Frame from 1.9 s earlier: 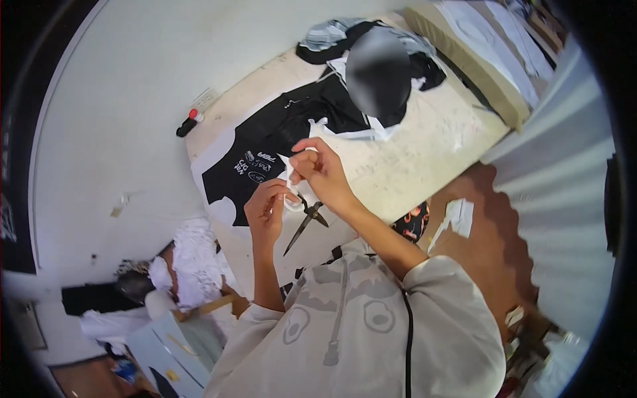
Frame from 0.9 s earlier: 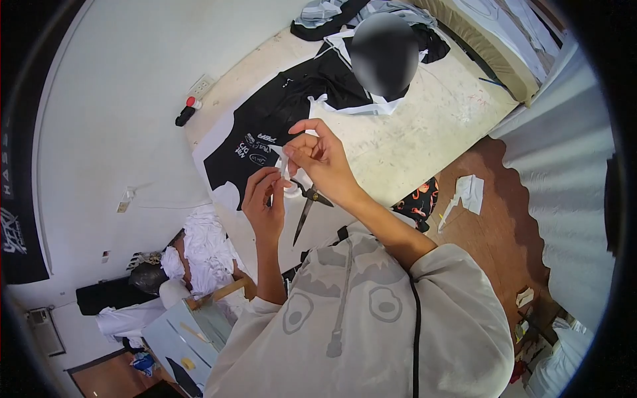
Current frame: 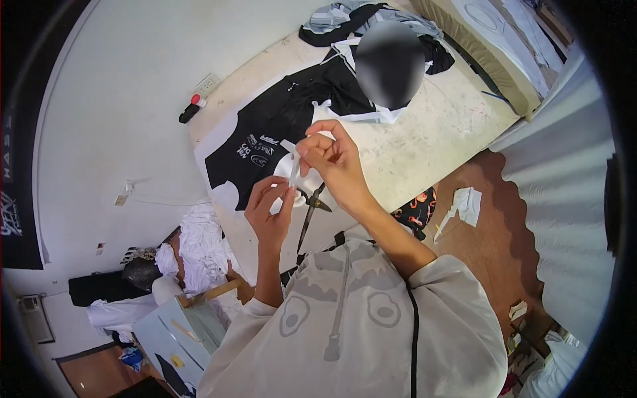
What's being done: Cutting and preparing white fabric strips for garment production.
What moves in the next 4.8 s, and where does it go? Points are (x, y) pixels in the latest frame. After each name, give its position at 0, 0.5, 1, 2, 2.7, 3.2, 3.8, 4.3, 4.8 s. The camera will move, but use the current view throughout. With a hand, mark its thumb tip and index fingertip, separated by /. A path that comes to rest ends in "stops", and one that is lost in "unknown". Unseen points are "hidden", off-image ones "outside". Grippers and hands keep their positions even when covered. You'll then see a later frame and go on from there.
white fabric strip: (295, 167) (307, 164) (307, 173) (309, 191) (312, 201) (315, 203) (316, 212) (307, 193) (303, 182)
left hand: (289, 190)/(286, 185) (288, 189)/(287, 185) (295, 186)/(292, 180) (304, 194)/(293, 183) (304, 195)/(298, 200) (306, 194)/(301, 189) (310, 192)/(305, 195) (297, 190)/(295, 184) (294, 183)/(295, 170)
right hand: (301, 152)/(307, 134) (332, 135)/(334, 123) (328, 146)/(325, 134) (319, 203)/(317, 197) (326, 216)/(335, 233) (325, 221)/(334, 237) (326, 228)/(337, 246) (330, 238)/(325, 224) (358, 201)/(356, 184)

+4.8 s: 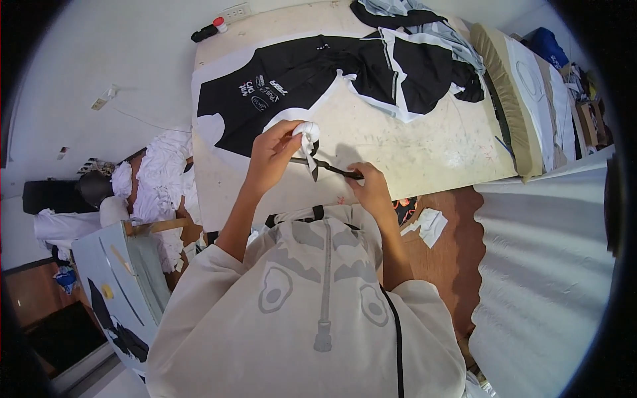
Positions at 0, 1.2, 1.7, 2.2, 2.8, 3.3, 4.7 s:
large black tailor's scissors: (320, 164) (335, 199) (320, 214) (305, 265) (297, 385) (248, 391) (225, 394)
white fabric strip: (310, 142) (375, 225) (344, 246) (328, 299) (317, 382) (270, 391) hidden
left hand: (300, 139)/(307, 126) (372, 225)/(384, 218) (307, 210)/(289, 191) (302, 226)/(328, 208) (291, 333)/(313, 316) (281, 392)/(282, 383) (243, 394)/(244, 383)
right hand: (349, 182)/(353, 165) (376, 208)/(364, 210) (354, 253)/(349, 234) (382, 262)/(368, 254) (336, 346)/(327, 364) (280, 359)/(282, 373) (255, 382)/(257, 375)

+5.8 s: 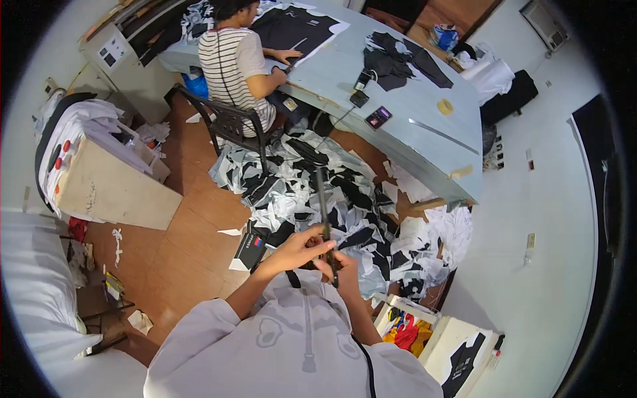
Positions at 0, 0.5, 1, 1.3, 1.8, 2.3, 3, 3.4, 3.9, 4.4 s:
large black tailor's scissors: (325, 229) (335, 140) (341, 101) (331, 90) (334, 70) (325, 70) stops
white fabric strip: hidden (335, 173) (337, 106) (331, 92) (326, 78) stops
left hand: (331, 248)/(330, 239) (300, 178)/(301, 177) (341, 92)/(335, 92) (321, 112)/(317, 113) (294, 121)/(291, 131) (292, 116)/(289, 125) (293, 133)/(291, 137) (259, 181)/(260, 183) (260, 223)/(262, 220) (242, 215)/(245, 213)
right hand: (314, 263)/(321, 264) (331, 148)/(331, 162) (339, 108)/(338, 114) (325, 94)/(329, 100) (333, 72)/(333, 73) (324, 105)/(325, 95) (334, 154)/(339, 157) (315, 209)/(318, 209) (324, 227)/(326, 226) (318, 227)/(320, 227)

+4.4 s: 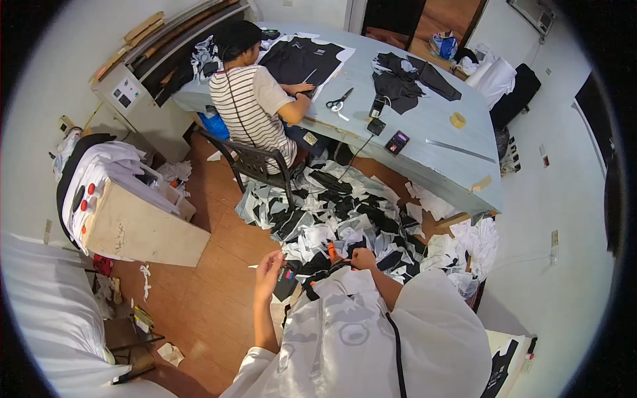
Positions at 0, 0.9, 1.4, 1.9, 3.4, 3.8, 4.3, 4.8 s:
large black tailor's scissors: (340, 101) (340, 101) (340, 101) (341, 105) (378, 148) (384, 245) (431, 332) (469, 389)
white fabric strip: (338, 110) (338, 110) (338, 110) (344, 112) (381, 143) (414, 258) (446, 347) outside
left hand: (281, 255)/(282, 253) (317, 214)/(314, 217) (313, 238)/(312, 247) (314, 224)/(311, 235) (338, 192)/(347, 203) (393, 238)/(399, 231) (453, 342)/(453, 333) (479, 379)/(474, 381)
right hand: (351, 259)/(353, 258) (345, 153)/(348, 144) (329, 118)/(336, 106) (337, 120)/(337, 115) (386, 144)/(383, 131) (411, 281)/(417, 262) (429, 364)/(438, 352) outside

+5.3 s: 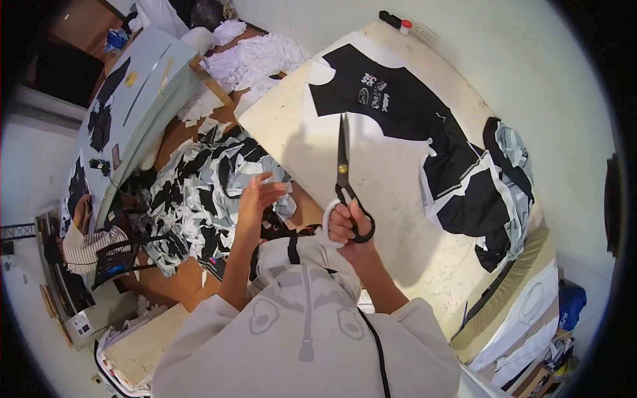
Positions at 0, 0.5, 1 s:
large black tailor's scissors: (343, 179) (375, 202) (388, 222)
left hand: (253, 179)/(275, 176) (302, 181)/(311, 184) (363, 183)/(368, 189)
right hand: (356, 199)/(347, 216) (347, 234)/(356, 240) (359, 248)/(369, 259)

